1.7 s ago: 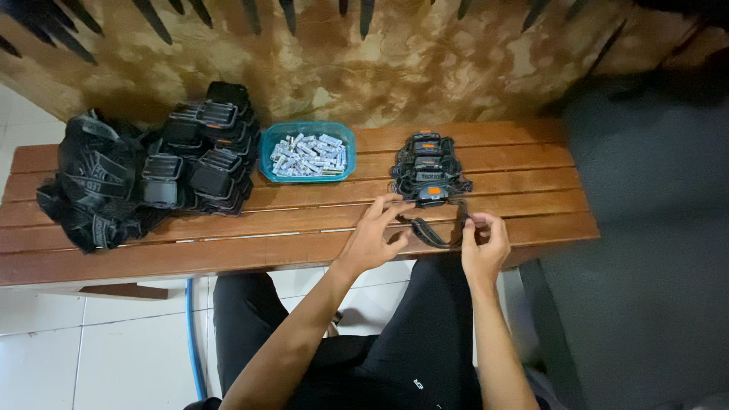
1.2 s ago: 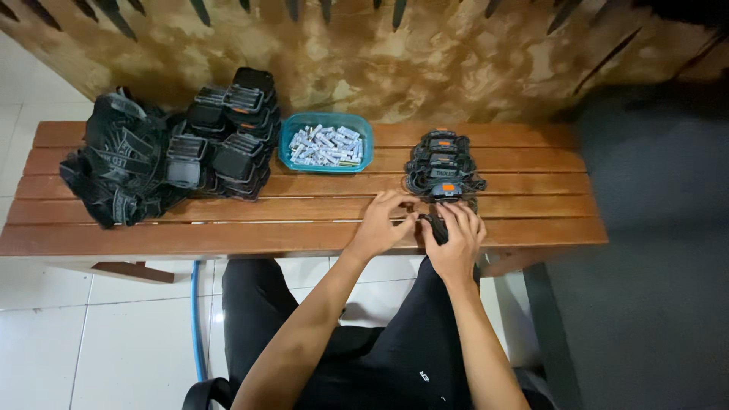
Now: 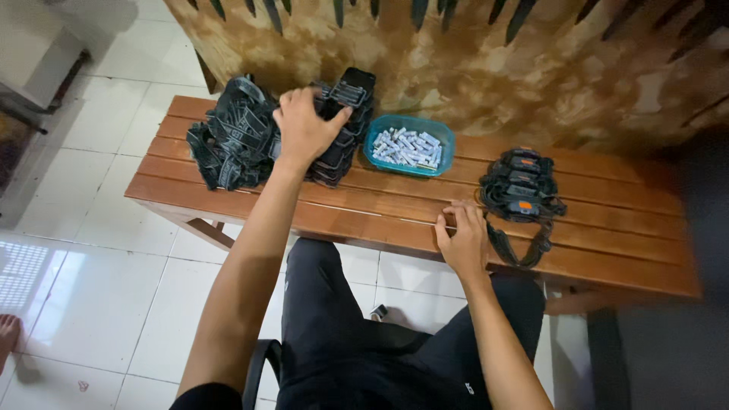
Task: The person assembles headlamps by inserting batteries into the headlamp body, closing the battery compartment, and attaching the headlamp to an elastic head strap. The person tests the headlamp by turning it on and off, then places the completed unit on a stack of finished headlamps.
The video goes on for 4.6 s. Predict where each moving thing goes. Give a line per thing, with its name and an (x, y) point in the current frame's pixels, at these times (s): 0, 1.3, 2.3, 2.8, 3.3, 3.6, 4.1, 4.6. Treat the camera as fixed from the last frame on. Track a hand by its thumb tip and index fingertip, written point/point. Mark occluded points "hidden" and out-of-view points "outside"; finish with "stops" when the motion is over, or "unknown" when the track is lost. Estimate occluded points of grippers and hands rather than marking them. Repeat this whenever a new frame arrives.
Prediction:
black headlamp body with open lid: (325, 106) (426, 212) (425, 206) (427, 206) stops
left hand: (347, 115)/(319, 99) (415, 223)/(419, 191) (408, 208)/(398, 206) (423, 230)/(414, 205) (422, 220)/(411, 199) (397, 166)/(397, 166) (392, 149)/(387, 145) (423, 220)/(418, 208)

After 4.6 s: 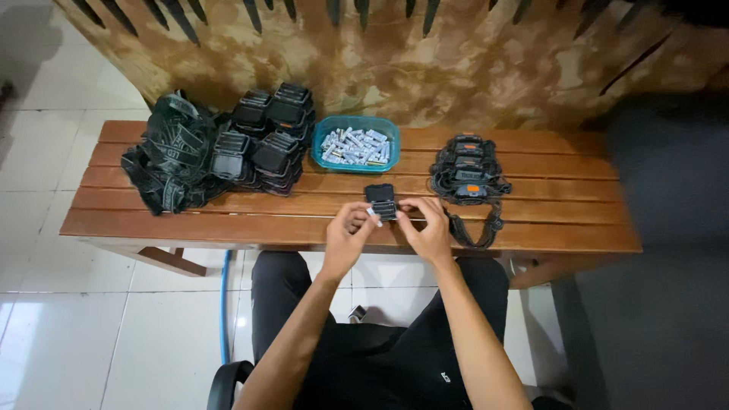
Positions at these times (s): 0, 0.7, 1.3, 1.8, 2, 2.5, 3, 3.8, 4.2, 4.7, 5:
small white battery: (374, 216) (406, 197) (410, 194) (379, 193) (378, 197) (377, 196) (376, 199) (379, 207) (380, 206) (391, 209) (389, 203)
left hand: (376, 217)/(370, 206) (396, 223)/(363, 198) (381, 223)/(362, 185) (375, 222)/(371, 186) (377, 220)/(374, 186) (377, 220)/(375, 186) (378, 221)/(372, 187) (382, 226)/(374, 192) (384, 227)/(374, 193) (389, 231)/(378, 212) (387, 228)/(375, 207)
right hand: (398, 214)/(399, 205) (407, 204)/(410, 200) (409, 200)/(410, 183) (379, 197)/(377, 187) (381, 200)/(378, 192) (379, 202)/(376, 196) (380, 202)/(377, 195) (382, 210)/(393, 192) (382, 211)/(389, 197) (392, 197)/(404, 179) (397, 197)/(403, 182)

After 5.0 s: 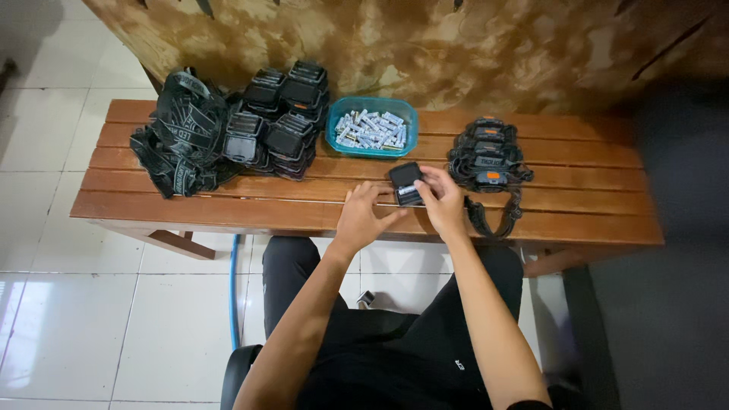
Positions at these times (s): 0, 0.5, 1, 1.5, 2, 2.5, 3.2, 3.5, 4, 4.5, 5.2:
left hand: (406, 216)/(393, 193) (400, 207)/(392, 184) (400, 206)/(390, 181) (390, 190)/(379, 174) (366, 142)/(371, 135) (367, 139)/(369, 133) (372, 140)/(372, 136) (367, 139)/(365, 137) (401, 176)/(393, 185) (391, 183)/(388, 180) (412, 210)/(386, 187)
right hand: (416, 183)/(422, 168) (413, 194)/(421, 176) (406, 201)/(414, 175) (409, 196)/(422, 172) (417, 191)/(429, 174) (418, 191)/(428, 175) (418, 191)/(428, 175) (419, 192)/(429, 176) (415, 196)/(423, 179) (424, 191)/(423, 186) (411, 196)/(414, 188)

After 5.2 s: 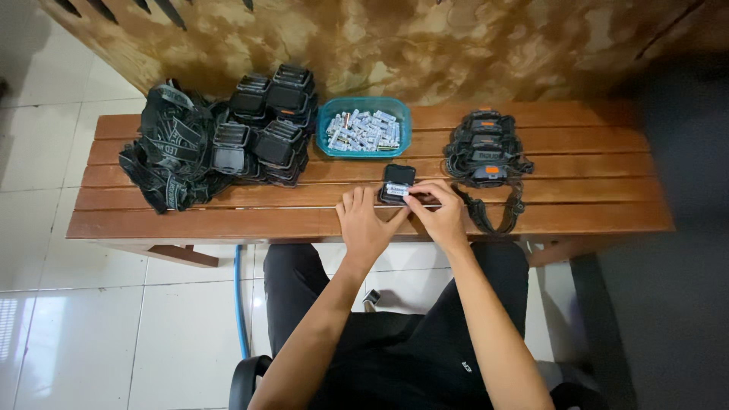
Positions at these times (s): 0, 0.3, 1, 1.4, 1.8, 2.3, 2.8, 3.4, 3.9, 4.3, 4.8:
left hand: (408, 212)/(380, 190) (406, 211)/(376, 199) (404, 211)/(375, 198) (403, 208)/(374, 191) (401, 206)/(375, 181) (382, 199)/(377, 186) (388, 193)/(382, 194) (387, 191)/(383, 196) (388, 190)/(384, 196) (389, 197)/(382, 198) (384, 194)/(384, 198)

